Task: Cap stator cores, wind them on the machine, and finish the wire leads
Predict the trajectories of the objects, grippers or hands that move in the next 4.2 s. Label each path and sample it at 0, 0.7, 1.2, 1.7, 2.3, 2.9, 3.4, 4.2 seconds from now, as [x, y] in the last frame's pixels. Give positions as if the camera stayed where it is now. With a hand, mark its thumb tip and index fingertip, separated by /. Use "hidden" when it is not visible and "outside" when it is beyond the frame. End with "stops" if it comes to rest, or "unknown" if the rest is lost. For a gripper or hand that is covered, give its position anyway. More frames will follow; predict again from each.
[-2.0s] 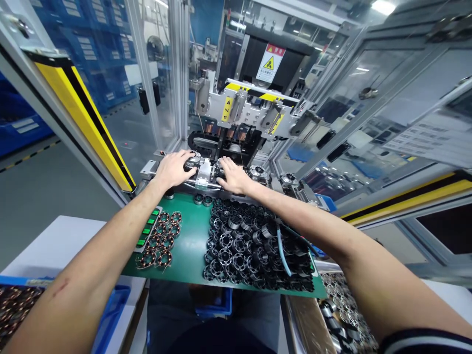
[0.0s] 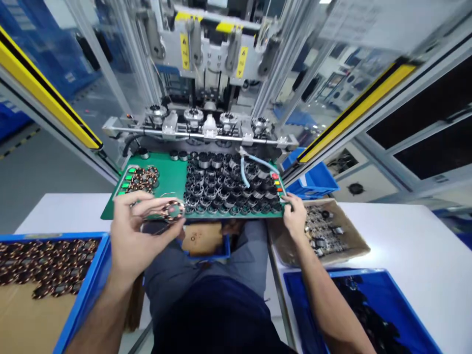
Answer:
copper-wound stator: [174, 209] [231, 245] [233, 244] [228, 253] [226, 261] [216, 255] [215, 252] [220, 269]
left hand: [182, 218]/[152, 200] [216, 252]/[221, 255] [223, 240]/[222, 238] [224, 245]/[222, 246] [230, 261]/[226, 232] [225, 247]/[219, 239] [226, 246]/[218, 239] [227, 256]/[225, 251]
right hand: [282, 195]/[283, 196] [227, 244]/[228, 228] [226, 240]/[228, 224] [224, 253]/[224, 230] [221, 259]/[220, 234] [222, 255]/[225, 249] [222, 253]/[222, 247] [220, 256]/[223, 253]

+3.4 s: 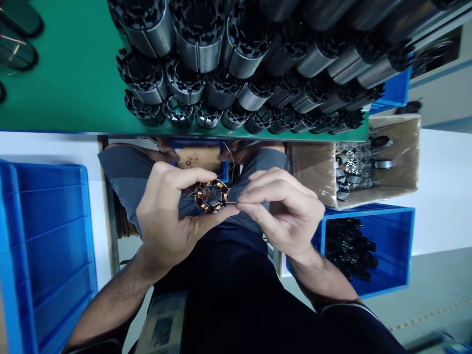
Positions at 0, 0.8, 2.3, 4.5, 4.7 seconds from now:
copper-wound stator: [211, 196] [220, 218] [234, 225] [96, 58] [96, 58]
left hand: [236, 196]/[218, 182] [235, 209]/[231, 200] [227, 235]/[249, 244] outside outside
right hand: [226, 211]/[230, 204] [223, 217]/[230, 211] [244, 248]/[251, 241] unknown

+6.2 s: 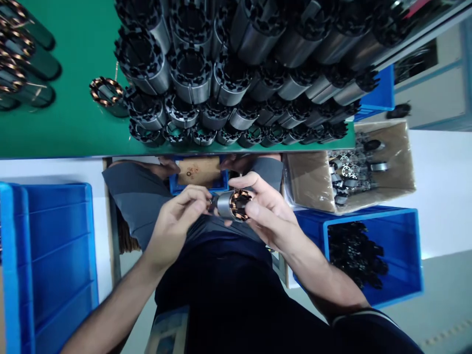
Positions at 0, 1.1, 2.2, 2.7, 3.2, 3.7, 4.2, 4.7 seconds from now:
copper-wound stator: [235, 205] [221, 227] [203, 216] [212, 223] [220, 236] [220, 228] [215, 233] [216, 229]
left hand: [208, 195]/[208, 206] [225, 231]/[226, 204] [226, 216]/[212, 203] [222, 219]/[222, 211] [229, 239]/[215, 222] [219, 233]/[228, 231] [219, 229]/[226, 226] [218, 228]/[225, 221]
right hand: [240, 209]/[230, 184] [219, 241]/[213, 190] [224, 218]/[225, 202] [213, 221]/[218, 215] [227, 228]/[236, 233] [241, 246]/[240, 233] [253, 240]/[254, 228] [252, 239]/[277, 227]

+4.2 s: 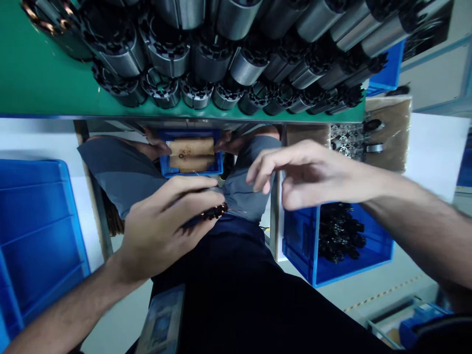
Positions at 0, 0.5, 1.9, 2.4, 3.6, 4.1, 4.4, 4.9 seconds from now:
copper-wound stator: [209, 210] [210, 207] [60, 59] stops
copper-wound stator: hidden hidden outside [211, 187] [216, 185] [214, 194] [215, 207] [199, 192]
left hand: [213, 206]/[222, 202] [212, 206]/[220, 197] outside [199, 201]/[172, 154] [201, 176]/[197, 171] [215, 211]/[184, 162] [215, 205]/[214, 181] [212, 189]/[201, 167]
right hand: [253, 215]/[253, 203] [251, 214]/[278, 201] [237, 217]/[226, 219] [205, 196]/[186, 160] [216, 207]/[216, 164] [216, 210]/[213, 148] [206, 216]/[212, 184] [208, 202]/[218, 195]

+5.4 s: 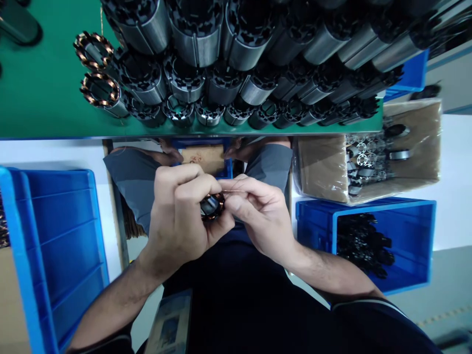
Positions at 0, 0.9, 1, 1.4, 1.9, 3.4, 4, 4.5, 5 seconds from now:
copper-wound stator: [211, 206] [226, 224] [231, 231] [238, 225] [238, 217] [60, 59] stops
copper-wound stator: hidden hidden hidden hidden hidden outside [203, 212] [242, 175] [228, 185]
left hand: [236, 199]/[219, 189] [236, 227]/[242, 218] [238, 229]/[244, 219] [230, 227]/[244, 220] [230, 221]/[245, 217] outside [212, 224]/[196, 204] [198, 201]/[206, 202] [209, 188]/[206, 191]
right hand: [212, 207]/[212, 190] [246, 234]/[251, 232] [256, 241]/[260, 234] [238, 242]/[265, 235] [241, 234]/[257, 235] [239, 225]/[243, 229] [194, 223]/[177, 181] [242, 177]/[216, 156] [218, 201]/[214, 154]

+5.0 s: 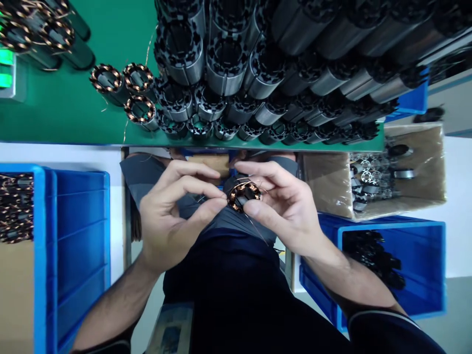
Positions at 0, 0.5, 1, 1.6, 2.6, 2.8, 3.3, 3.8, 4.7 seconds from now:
copper-wound stator: [243, 195] [248, 201] [240, 212] [234, 222] [222, 214] [226, 217] [240, 214] [238, 229] [247, 233]
left hand: [224, 196]/[220, 198] [231, 205]/[227, 206] [230, 206]/[228, 210] [238, 224]/[241, 197] [258, 216]/[231, 206] [244, 212]/[232, 204] [238, 209]/[236, 215] [249, 240]/[254, 224] [243, 234]/[256, 226]
right hand: [235, 208]/[229, 166] [244, 209]/[236, 162] [236, 226]/[233, 175] [225, 235]/[222, 191] [230, 228]/[224, 193] [229, 217]/[230, 205] [250, 225]/[255, 225] [270, 246]/[269, 228] [253, 232]/[268, 238]

